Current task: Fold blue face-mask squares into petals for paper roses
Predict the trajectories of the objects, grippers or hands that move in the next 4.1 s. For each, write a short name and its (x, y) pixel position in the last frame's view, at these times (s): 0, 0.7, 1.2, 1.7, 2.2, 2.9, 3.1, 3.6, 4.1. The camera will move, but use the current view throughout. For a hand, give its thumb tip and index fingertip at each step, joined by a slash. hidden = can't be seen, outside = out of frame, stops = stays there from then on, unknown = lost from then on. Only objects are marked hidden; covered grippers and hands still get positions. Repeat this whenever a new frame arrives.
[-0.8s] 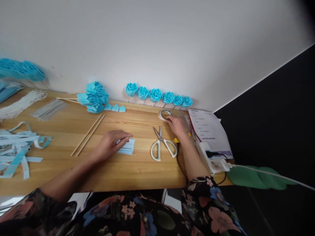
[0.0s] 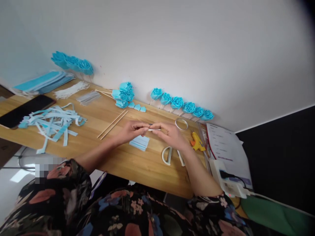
thin white tape roll: (155, 128) (149, 131) (149, 124) (147, 125) (145, 124) (152, 128) (153, 129) (153, 132) (149, 126)
white-handled scissors: (172, 152) (172, 152) (173, 148) (172, 149) (167, 160) (154, 148) (154, 147) (156, 150) (157, 159)
left hand: (149, 129)/(152, 130) (147, 132)/(148, 135) (145, 123)/(143, 130) (143, 119)/(145, 127) (141, 119)/(146, 127) (147, 130)/(148, 137) (148, 134)/(149, 140) (148, 137)/(151, 141) (146, 126)/(147, 133)
right hand: (154, 131)/(151, 128) (155, 130)/(148, 126) (175, 151)/(176, 144) (171, 156)/(175, 146) (173, 166)/(161, 151) (159, 150)/(146, 143) (160, 147)/(145, 143) (159, 149)/(146, 146) (162, 166)/(149, 154)

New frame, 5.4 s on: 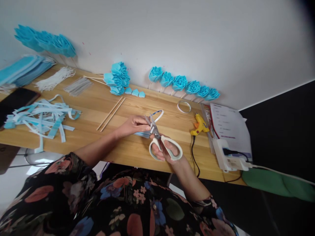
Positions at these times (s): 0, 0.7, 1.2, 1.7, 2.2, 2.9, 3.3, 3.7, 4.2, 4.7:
white-handled scissors: (160, 141) (156, 148) (163, 147) (162, 141) (164, 142) (163, 148) (163, 146) (162, 142) (164, 144) (156, 149)
left hand: (152, 129)/(152, 132) (151, 122)/(149, 128) (149, 117)/(148, 128) (152, 124)/(143, 132) (151, 125)/(151, 131) (148, 114)/(149, 124) (149, 121)/(143, 131) (149, 122)/(141, 131) (150, 124)/(150, 130) (150, 118)/(150, 124)
right hand: (166, 141)/(149, 139) (159, 153)/(148, 144) (167, 150)/(154, 143) (167, 142)/(153, 138) (168, 141)/(151, 139) (166, 153)/(153, 143) (167, 148)/(152, 142) (167, 144)/(152, 141) (172, 139)/(151, 142) (156, 159)/(146, 147)

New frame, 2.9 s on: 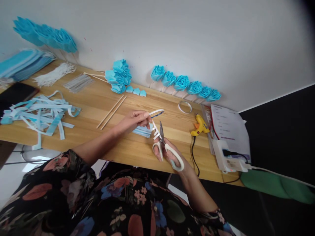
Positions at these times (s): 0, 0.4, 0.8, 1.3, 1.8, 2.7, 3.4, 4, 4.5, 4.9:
white-handled scissors: (164, 147) (164, 145) (164, 142) (165, 144) (157, 149) (163, 144) (163, 141) (163, 141) (164, 141) (159, 147)
left hand: (150, 113)/(150, 123) (151, 120)/(144, 130) (151, 121)/(142, 130) (152, 123)/(151, 129) (152, 117)/(151, 123) (150, 115)/(144, 126) (152, 120)/(141, 129) (152, 125)/(148, 132) (153, 125)/(149, 131) (152, 120)/(150, 126)
right hand: (168, 152)/(154, 142) (168, 148)/(154, 142) (169, 143)/(153, 140) (173, 139)/(152, 141) (157, 159)/(147, 147) (167, 146)/(153, 141) (169, 138)/(150, 139) (170, 139)/(151, 139) (168, 140)/(153, 140) (163, 154)/(148, 144)

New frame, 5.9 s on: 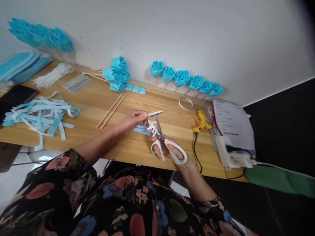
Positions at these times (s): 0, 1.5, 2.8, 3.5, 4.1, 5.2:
thin white tape roll: (155, 114) (159, 117) (188, 103) (183, 101) stops
white-handled scissors: (163, 142) (159, 146) (175, 147) (165, 146) stops
blue and white face-mask square: (142, 130) (142, 130) (142, 130) (147, 126) (142, 125) (140, 111)
left hand: (148, 114)/(145, 124) (154, 121)/(153, 127) (190, 106)/(190, 105) (145, 134)/(147, 134) (135, 151)/(143, 141) (143, 112)/(145, 108)
right hand: (169, 145)/(153, 140) (162, 145)/(146, 142) (179, 148)/(173, 143) (150, 122)/(149, 123) (145, 122)/(147, 121) (155, 109)/(152, 100)

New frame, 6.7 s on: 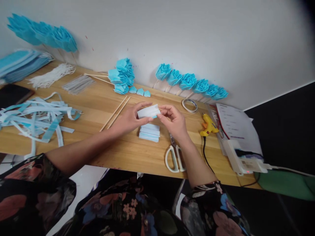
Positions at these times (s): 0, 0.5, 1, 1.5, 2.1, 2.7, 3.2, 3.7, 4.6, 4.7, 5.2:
blue and white face-mask square: (149, 112) (151, 116) (155, 111) (153, 113) (152, 113) (153, 116) (150, 110) (149, 113) (150, 112) (149, 113) (149, 109)
left hand: (152, 117)/(152, 104) (149, 120)/(154, 105) (153, 117)/(150, 120) (151, 115)/(146, 124) (150, 114)/(146, 123) (152, 116)/(145, 125) (150, 112)/(145, 119) (151, 113)/(147, 118) (150, 115)/(147, 118) (150, 116)/(148, 118) (149, 113)/(147, 112)
right hand: (158, 115)/(158, 108) (153, 120)/(154, 103) (154, 120)/(154, 103) (156, 116)/(154, 106) (155, 116)/(154, 107) (150, 123)/(150, 105) (157, 115)/(157, 101) (154, 122)/(147, 117) (159, 113)/(156, 106) (156, 114)/(156, 105) (155, 123)/(152, 106)

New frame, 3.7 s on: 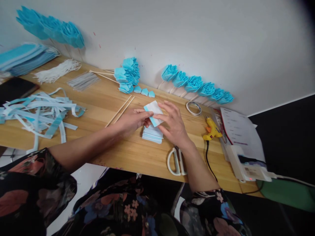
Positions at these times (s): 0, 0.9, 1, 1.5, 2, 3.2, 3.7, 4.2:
blue and white face-mask square: (154, 113) (155, 113) (154, 114) (154, 110) (154, 111) (157, 112) (160, 112) (160, 115)
right hand: (158, 123)/(152, 118) (164, 114)/(161, 107) (161, 116)/(161, 106) (160, 125)/(158, 107) (159, 119)/(157, 119) (159, 118)/(160, 106) (158, 119)/(158, 110) (156, 121)/(157, 109)

